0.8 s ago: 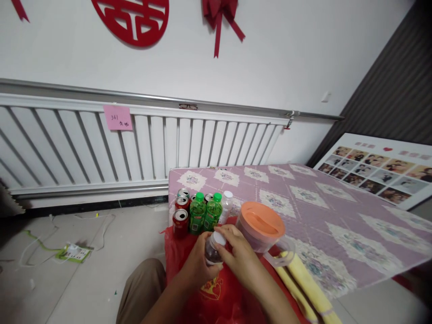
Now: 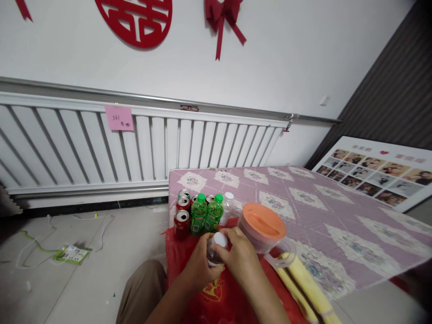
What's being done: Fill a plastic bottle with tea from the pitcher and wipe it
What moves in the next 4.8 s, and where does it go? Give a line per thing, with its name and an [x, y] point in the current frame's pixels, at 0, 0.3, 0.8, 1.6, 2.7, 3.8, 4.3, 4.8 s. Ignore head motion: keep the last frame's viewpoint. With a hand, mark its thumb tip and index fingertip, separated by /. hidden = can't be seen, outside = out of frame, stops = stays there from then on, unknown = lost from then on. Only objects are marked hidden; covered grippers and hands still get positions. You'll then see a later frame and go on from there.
yellow cloth: [307, 288] [307, 288] [307, 288] [307, 288] [307, 288] [307, 288] [313, 281] outside
right hand: [216, 245]/[218, 235] [214, 244]/[219, 231] [215, 244]/[219, 235] [216, 247]/[224, 230] [219, 247]/[219, 228] [288, 299]/[281, 294] [300, 291]/[298, 270] outside/[294, 294]

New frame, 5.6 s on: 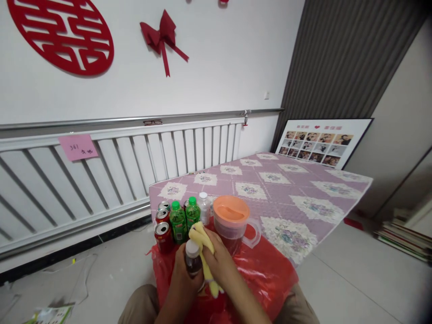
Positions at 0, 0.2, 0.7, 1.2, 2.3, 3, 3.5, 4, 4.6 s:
yellow cloth: [205, 255] [206, 253] [210, 272] [194, 279] [210, 264] [202, 260] [201, 257] [205, 268] [205, 271]
left hand: [201, 267]/[191, 243] [200, 267]/[190, 244] [202, 268]/[190, 243] [194, 259]/[189, 242] [200, 269]/[189, 242] [202, 267]/[188, 241] [193, 271]/[188, 241] [193, 271]/[182, 242] [198, 270]/[184, 242]
right hand: [204, 245]/[199, 227] [203, 240]/[195, 225] [214, 277]/[210, 251] [209, 300]/[191, 281] [212, 256]/[208, 236] [210, 261]/[205, 235] [206, 257]/[205, 235] [207, 267]/[209, 245] [210, 271]/[208, 249]

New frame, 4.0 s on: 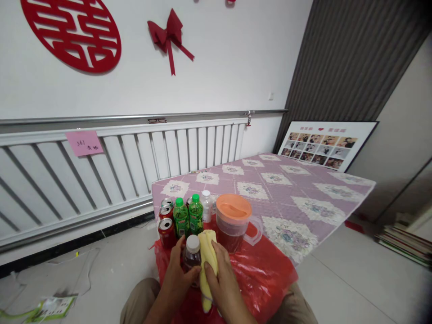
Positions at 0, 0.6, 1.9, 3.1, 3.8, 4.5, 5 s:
yellow cloth: [208, 263] [208, 266] [184, 281] [210, 278] [208, 276] [208, 278] [205, 269]
right hand: [209, 262]/[211, 242] [212, 267]/[211, 245] [195, 294]/[183, 293] [212, 267]/[209, 247] [208, 266]/[211, 244] [210, 270]/[210, 249] [206, 266]/[210, 240]

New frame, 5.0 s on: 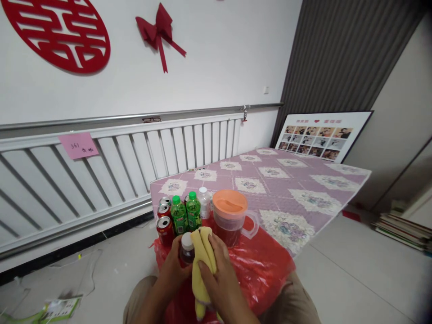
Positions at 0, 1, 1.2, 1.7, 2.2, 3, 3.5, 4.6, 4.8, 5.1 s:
yellow cloth: [203, 264] [199, 256] [204, 265] [202, 261] [204, 273] [203, 266] [204, 275] [204, 274] [205, 272] [203, 271]
right hand: [204, 260]/[208, 235] [202, 256]/[204, 232] [207, 258]/[206, 239] [204, 258]/[206, 235] [208, 265]/[207, 245] [205, 260]/[209, 238] [208, 266]/[207, 246] [207, 264]/[205, 245] [207, 264]/[206, 243] [208, 273]/[204, 248]

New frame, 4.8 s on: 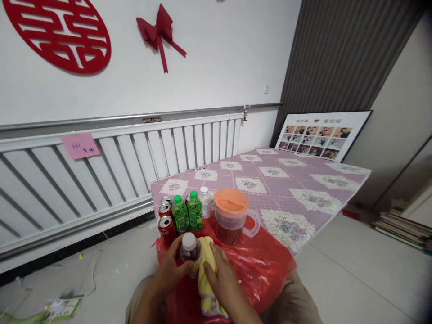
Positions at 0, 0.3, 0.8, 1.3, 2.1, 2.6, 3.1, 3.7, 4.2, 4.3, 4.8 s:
yellow cloth: [207, 271] [205, 269] [201, 258] [206, 271] [202, 274] [202, 260] [203, 268] [203, 258] [201, 271] [201, 271] [202, 259]
left hand: [191, 259]/[187, 235] [191, 259]/[186, 236] [194, 262]/[189, 236] [191, 264]/[188, 236] [192, 261]/[186, 237] [193, 259]/[186, 236] [194, 257]/[185, 236] [191, 256]/[185, 235] [184, 251]/[184, 235] stops
right hand: [209, 263]/[208, 242] [210, 272]/[206, 247] [214, 278]/[198, 263] [208, 258]/[202, 239] [204, 263]/[207, 243] [206, 257]/[205, 235] [202, 272]/[206, 240] [204, 269]/[204, 237] [206, 276]/[205, 243] [206, 276]/[205, 242] [205, 271]/[204, 238]

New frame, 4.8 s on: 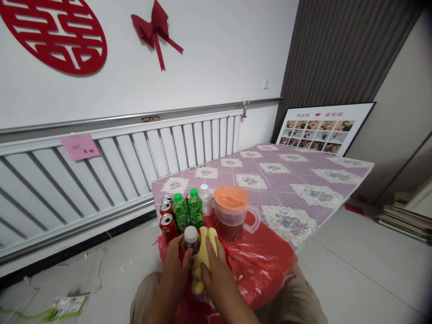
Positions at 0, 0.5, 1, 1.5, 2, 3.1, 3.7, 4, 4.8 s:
yellow cloth: [203, 256] [204, 268] [201, 260] [194, 265] [204, 267] [202, 256] [205, 258] [203, 237] [204, 241]
left hand: [188, 249]/[185, 235] [187, 237]/[190, 222] [188, 237]/[193, 225] [188, 236]/[192, 225] [188, 236]/[192, 225] [188, 235]/[192, 225] [189, 236]/[192, 225] stops
right hand: [206, 267]/[205, 236] [209, 270]/[208, 238] [204, 279]/[196, 248] [201, 291]/[191, 268] [212, 284]/[207, 248] [206, 260]/[208, 233] [209, 261]/[208, 234] [207, 239]/[202, 216] [207, 242]/[202, 224]

